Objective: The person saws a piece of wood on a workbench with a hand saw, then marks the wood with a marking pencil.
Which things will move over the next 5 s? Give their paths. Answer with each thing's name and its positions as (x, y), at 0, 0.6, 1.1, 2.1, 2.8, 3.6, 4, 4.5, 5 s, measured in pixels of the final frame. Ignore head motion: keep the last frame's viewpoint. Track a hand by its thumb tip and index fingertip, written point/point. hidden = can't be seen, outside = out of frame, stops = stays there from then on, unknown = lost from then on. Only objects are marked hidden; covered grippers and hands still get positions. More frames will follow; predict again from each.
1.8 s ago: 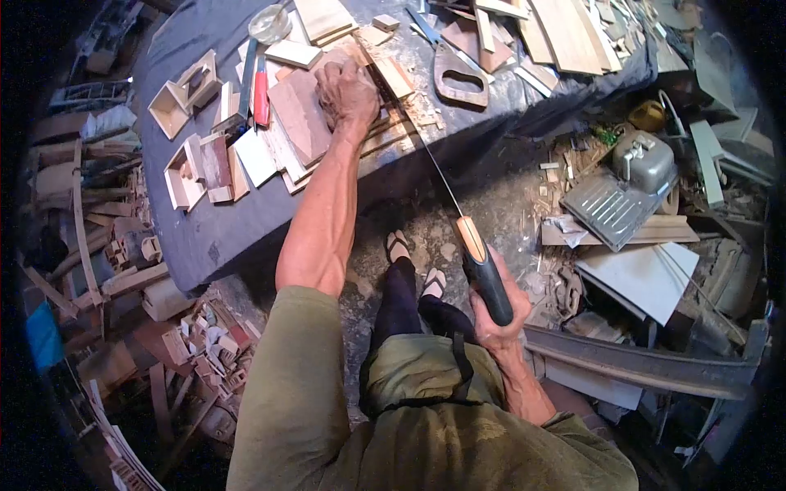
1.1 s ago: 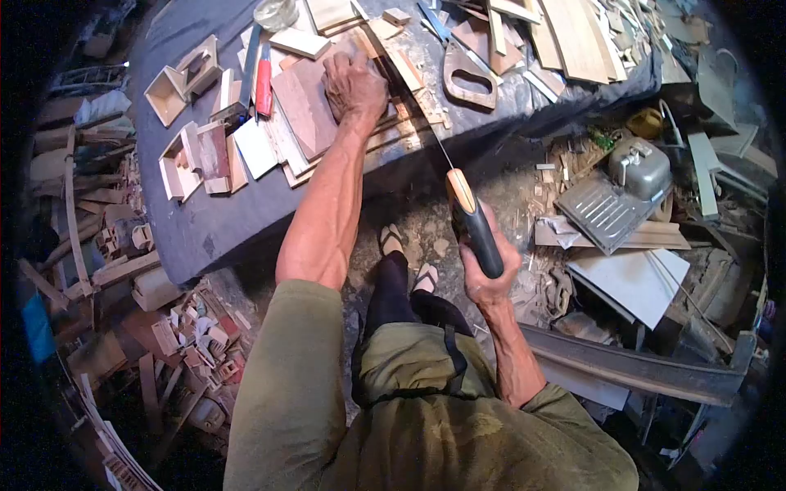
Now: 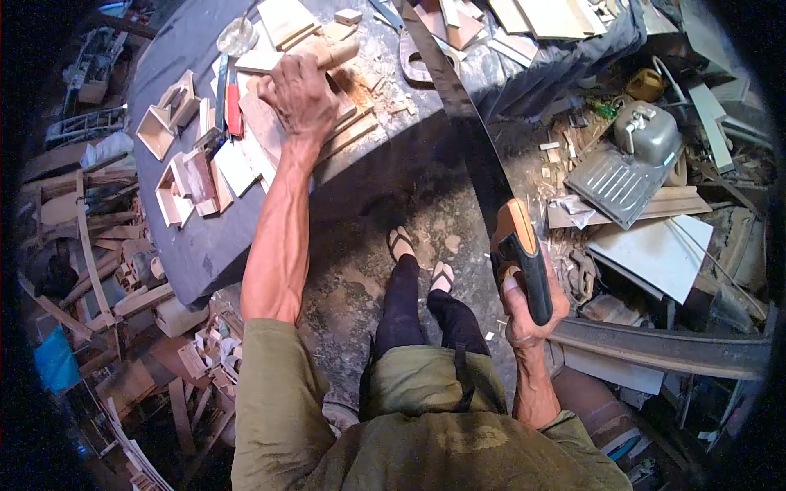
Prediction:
hand saw with black and orange handle: (484, 166) (462, 160) (452, 152) (399, 144) (404, 155) (398, 162) (399, 162) (388, 149) (399, 165)
small wood workpiece: (329, 56) (333, 79) (322, 51) (338, 69) stops
left hand: (319, 72)/(316, 64) (328, 102)/(327, 87) (306, 56)/(303, 48) (320, 74)/(310, 65) (322, 66)/(309, 63) (321, 68)/(310, 60) stops
right hand: (509, 284)/(532, 241) (494, 279)/(515, 233) (485, 277)/(508, 228) (446, 241)/(458, 189) (447, 251)/(458, 201) (448, 273)/(454, 216) (445, 267)/(456, 213) (436, 270)/(446, 206) (444, 267)/(451, 218)

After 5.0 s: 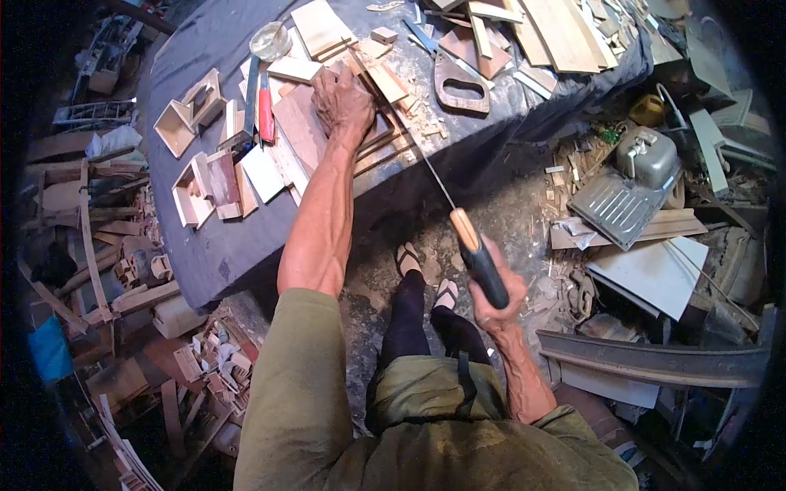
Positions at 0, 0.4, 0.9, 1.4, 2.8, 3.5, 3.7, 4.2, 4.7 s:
hand saw with black and orange handle: (441, 187) (453, 201) (444, 192) (415, 143) (444, 177) (417, 140) (458, 204) (417, 143) (454, 192)
right hand: (476, 281)/(486, 237) (487, 295)/(498, 253) (479, 291)/(492, 246) (454, 245)/(462, 191) (482, 272)/(489, 231) (462, 244)/(469, 196) (491, 295)/(498, 251) (462, 243)/(468, 191) (492, 288)/(505, 238)

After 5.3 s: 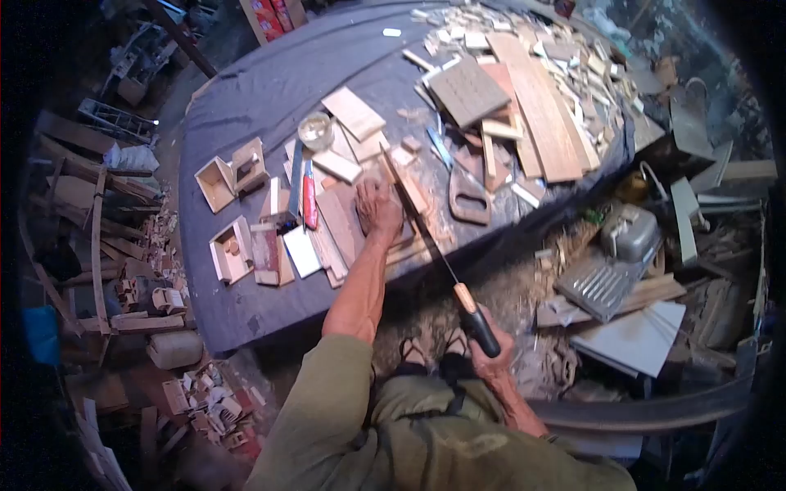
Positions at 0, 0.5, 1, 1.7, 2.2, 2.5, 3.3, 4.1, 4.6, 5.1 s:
hand saw with black and orange handle: (445, 266) (463, 305) (447, 265) (450, 275) (466, 310) (445, 271) (457, 283) (456, 290) (468, 280) (472, 275)
left hand: (389, 196)/(388, 191) (389, 189)/(388, 182) (390, 190)/(388, 183) (390, 191)/(389, 184) (395, 190)/(391, 186) (395, 190)/(393, 186) (391, 185)/(384, 174) (390, 181)/(381, 177) (389, 179)/(383, 179) (383, 183)/(381, 183)
right hand: (474, 337)/(481, 306) (486, 362)/(492, 332) (474, 338)/(482, 304) (473, 348)/(484, 313) (488, 379)/(500, 347) (466, 346)/(475, 314) (478, 354)/(489, 322) (473, 356)/(486, 325) (488, 350)/(503, 316) (502, 341)/(512, 310)

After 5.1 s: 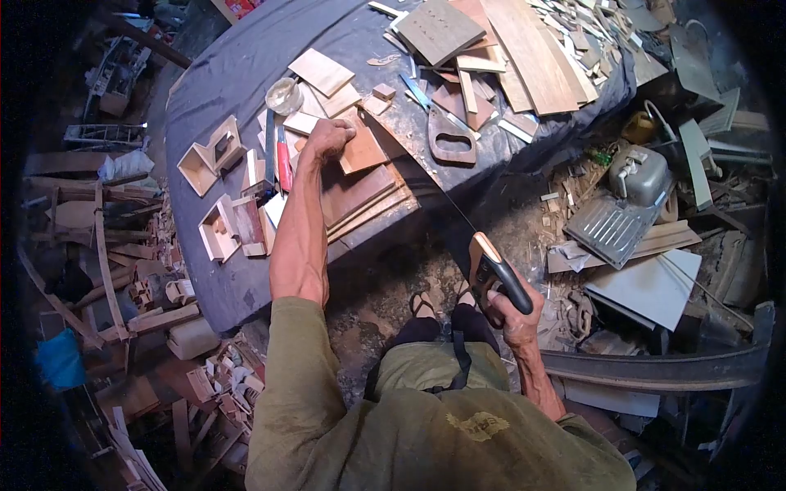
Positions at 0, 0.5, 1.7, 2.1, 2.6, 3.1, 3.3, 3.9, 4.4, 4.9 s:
hand saw with black and orange handle: (452, 221) (457, 208) (456, 228) (452, 229) (450, 238) (438, 224) (449, 242) (436, 220) (436, 218) (437, 229)
small wood workpiece: (362, 146) (362, 135) (376, 144) stops
left hand: (353, 134)/(353, 135) (351, 133)/(354, 138) (363, 149)/(353, 135) (359, 139)/(354, 133) (359, 135)/(354, 135) (361, 125)/(357, 131) (358, 126)/(354, 131) (360, 139)/(352, 128) (365, 144)/(358, 135) (363, 146)/(357, 133)
right hand: (492, 295)/(502, 259) (501, 294)/(508, 257) (490, 306)/(501, 267) (487, 307)/(496, 269) (483, 316)/(493, 275) (475, 306)/(483, 265) (482, 313)/(492, 274) (470, 300)/(477, 259) (468, 298)/(479, 256) (468, 306)/(476, 267)

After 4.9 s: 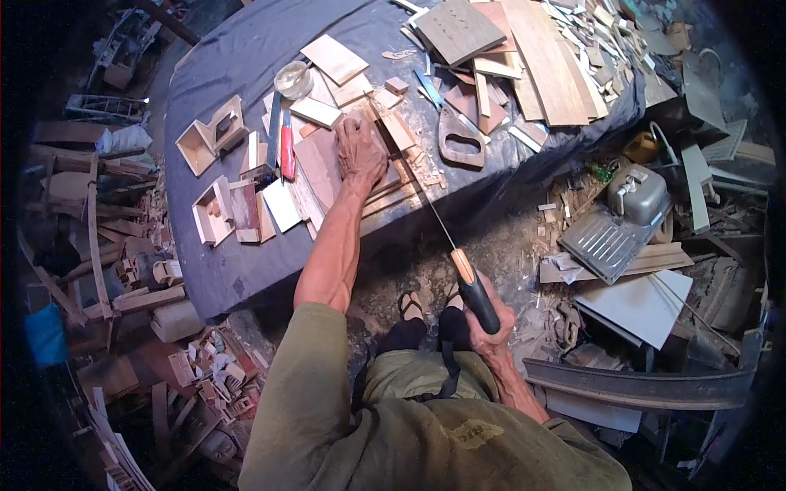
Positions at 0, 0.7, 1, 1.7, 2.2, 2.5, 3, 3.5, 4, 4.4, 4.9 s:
hand saw with black and orange handle: (443, 231) (441, 231) (442, 236) (439, 225) (462, 259) (433, 197) (423, 186) (425, 195) (415, 181) (408, 165) (451, 253)
right hand: (468, 311)/(479, 272) (465, 313)/(479, 275) (471, 319)/(483, 280) (463, 314)/(476, 273) (486, 340)/(498, 302) (463, 278)/(475, 238) (452, 265)/(464, 225) (454, 278)/(465, 235) (444, 259)/(454, 218) (438, 243)/(446, 204) (474, 328)/(487, 296)

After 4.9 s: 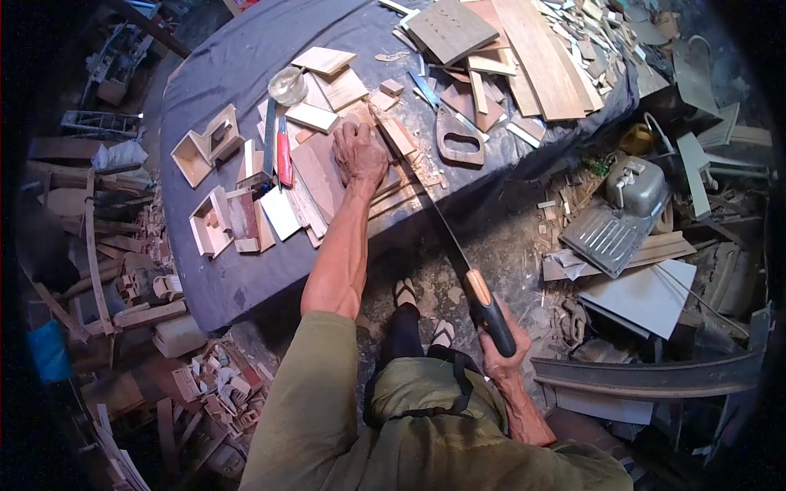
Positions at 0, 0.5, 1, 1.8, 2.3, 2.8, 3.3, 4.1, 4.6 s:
hand saw with black and orange handle: (457, 252) (486, 283) (425, 183) (429, 194) (428, 196) (420, 188) (439, 218) (446, 225) (440, 235)
right hand: (485, 328)/(497, 294) (512, 368)/(524, 332) (461, 262)/(473, 220) (460, 275)/(471, 234) (457, 277)/(467, 236) (452, 271)/(460, 229) (465, 300)/(477, 261) (478, 313)/(489, 272) (463, 314)/(476, 279)

